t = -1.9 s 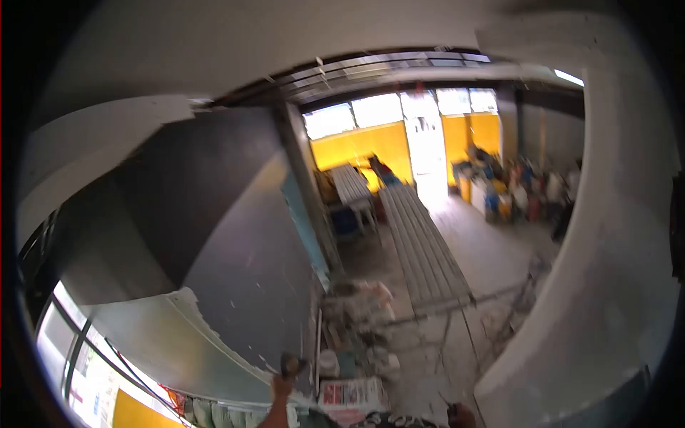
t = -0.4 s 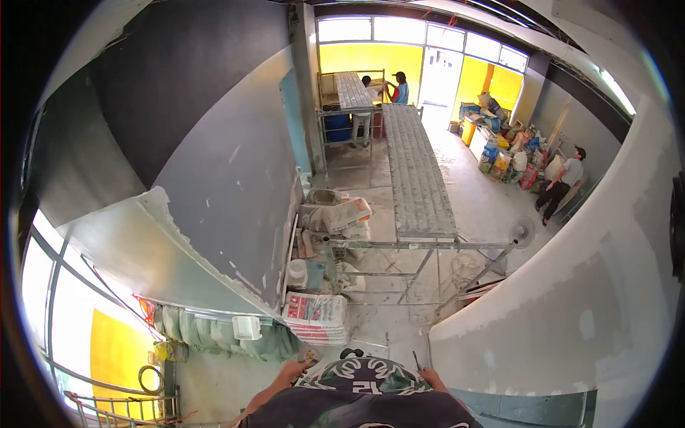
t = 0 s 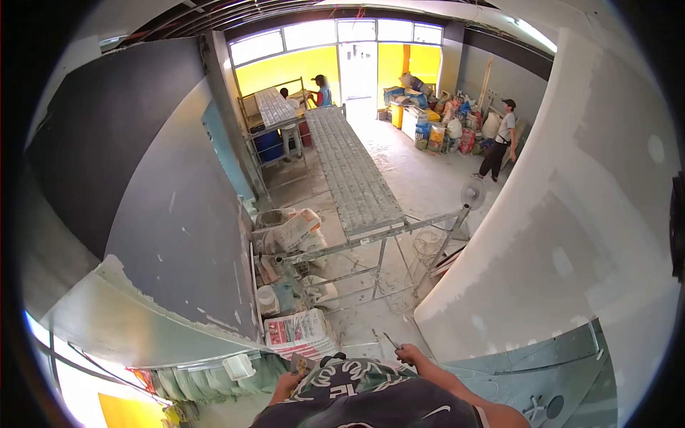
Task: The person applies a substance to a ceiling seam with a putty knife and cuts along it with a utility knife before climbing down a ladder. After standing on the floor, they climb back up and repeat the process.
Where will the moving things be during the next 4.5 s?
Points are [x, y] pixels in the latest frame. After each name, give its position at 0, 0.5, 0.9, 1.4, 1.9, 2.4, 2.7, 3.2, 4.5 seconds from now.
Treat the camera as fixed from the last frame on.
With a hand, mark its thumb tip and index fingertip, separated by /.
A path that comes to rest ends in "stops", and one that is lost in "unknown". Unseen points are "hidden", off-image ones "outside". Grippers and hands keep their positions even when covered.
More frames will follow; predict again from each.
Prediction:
silver utility knife: [393, 342] [404, 354] [397, 348] [396, 347] [400, 352] stops
right hand: [395, 349]/[398, 354] [403, 360]/[409, 364] [396, 355]/[402, 358] [397, 356]/[403, 355] [400, 360]/[404, 359] [397, 357]/[402, 356] [400, 359]/[404, 359] [399, 358]/[403, 356] [401, 360]/[404, 364]

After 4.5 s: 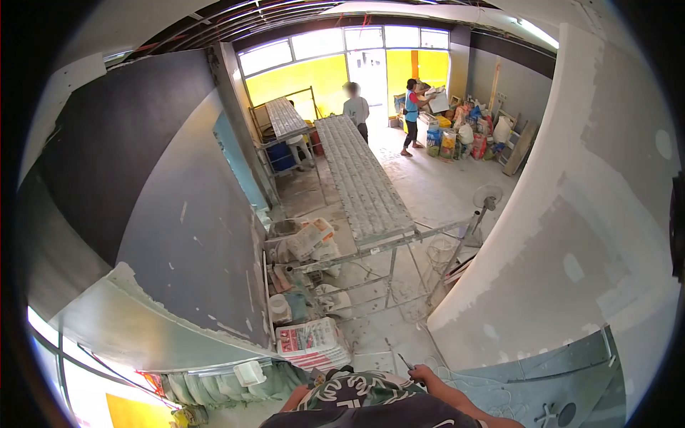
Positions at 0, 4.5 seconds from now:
right hand: [408, 370]/[411, 374] [398, 277]/[399, 282]

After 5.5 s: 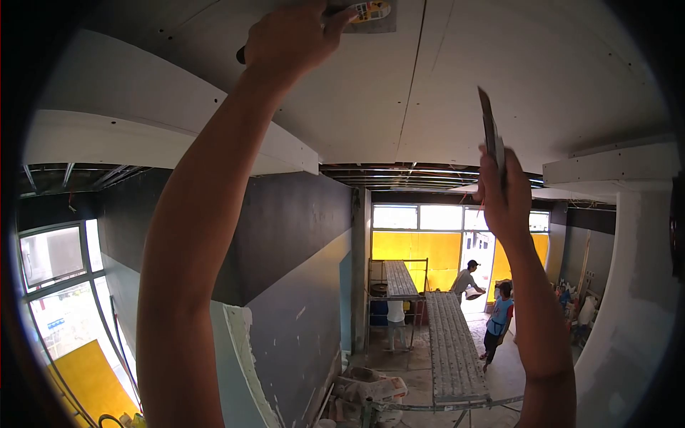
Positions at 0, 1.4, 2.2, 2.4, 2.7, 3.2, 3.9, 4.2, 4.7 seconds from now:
putty knife with black handle: [359, 14] [364, 17] [355, 35] [244, 57] [362, 32] [365, 17] [363, 28] [364, 30] [368, 18]
silver utility knife: [491, 134] [417, 38] [414, 43] [415, 46] [409, 117] [425, 36] [414, 40] [409, 107] [419, 36]
right hand: [485, 157]/[481, 154] [403, 50]/[415, 61] [400, 50]/[413, 59] [406, 52]/[417, 56] [406, 128]/[417, 133] [410, 51]/[422, 60] [398, 53]/[412, 62] [408, 120]/[418, 124] [405, 53]/[420, 62]

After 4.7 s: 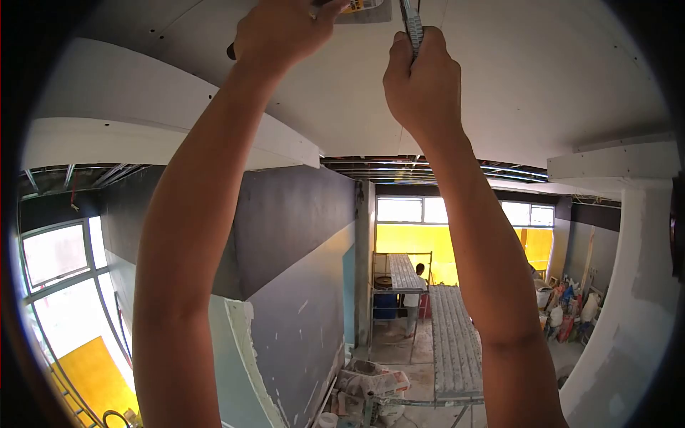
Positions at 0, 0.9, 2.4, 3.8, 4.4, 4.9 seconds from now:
putty knife with black handle: [359, 7] [354, 22] hidden hidden hidden outside
silver utility knife: [412, 24] [413, 109] [461, 392] hidden outside outside
left hand: [344, 1]/[317, 8] [344, 5]/[314, 9] [452, 329]/[448, 312] outside outside outside
right hand: [397, 41]/[414, 51] [401, 121]/[409, 131] [467, 403]/[470, 397] unknown

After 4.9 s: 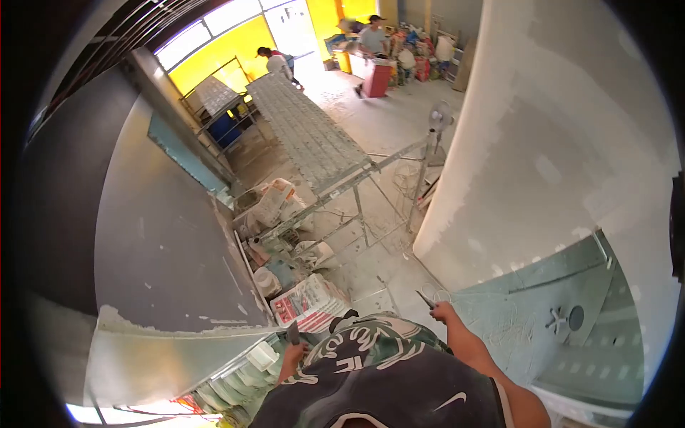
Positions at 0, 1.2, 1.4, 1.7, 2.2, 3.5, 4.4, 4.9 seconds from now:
putty knife with black handle: [293, 336] [317, 341] stops
silver utility knife: [427, 301] [416, 303] [413, 303] [419, 303] [415, 304] stops
left hand: [305, 339]/[307, 345] [323, 348]/[323, 352] [323, 343]/[323, 347] [319, 339]/[320, 342] [325, 344]/[323, 349] stops

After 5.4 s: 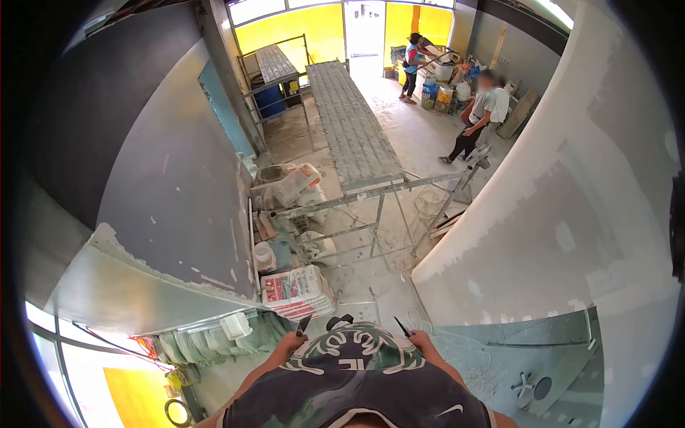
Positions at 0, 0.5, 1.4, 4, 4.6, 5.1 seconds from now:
putty knife with black handle: [303, 324] [304, 326] [304, 325] [309, 340] [307, 336] [304, 334]
silver utility knife: [402, 327] [403, 328] [402, 327] hidden [393, 319] [390, 318]
left hand: [307, 334]/[304, 336] [308, 335]/[305, 337] [310, 333]/[304, 336] [314, 347]/[307, 347] [312, 343]/[307, 347] [309, 341]/[304, 345]

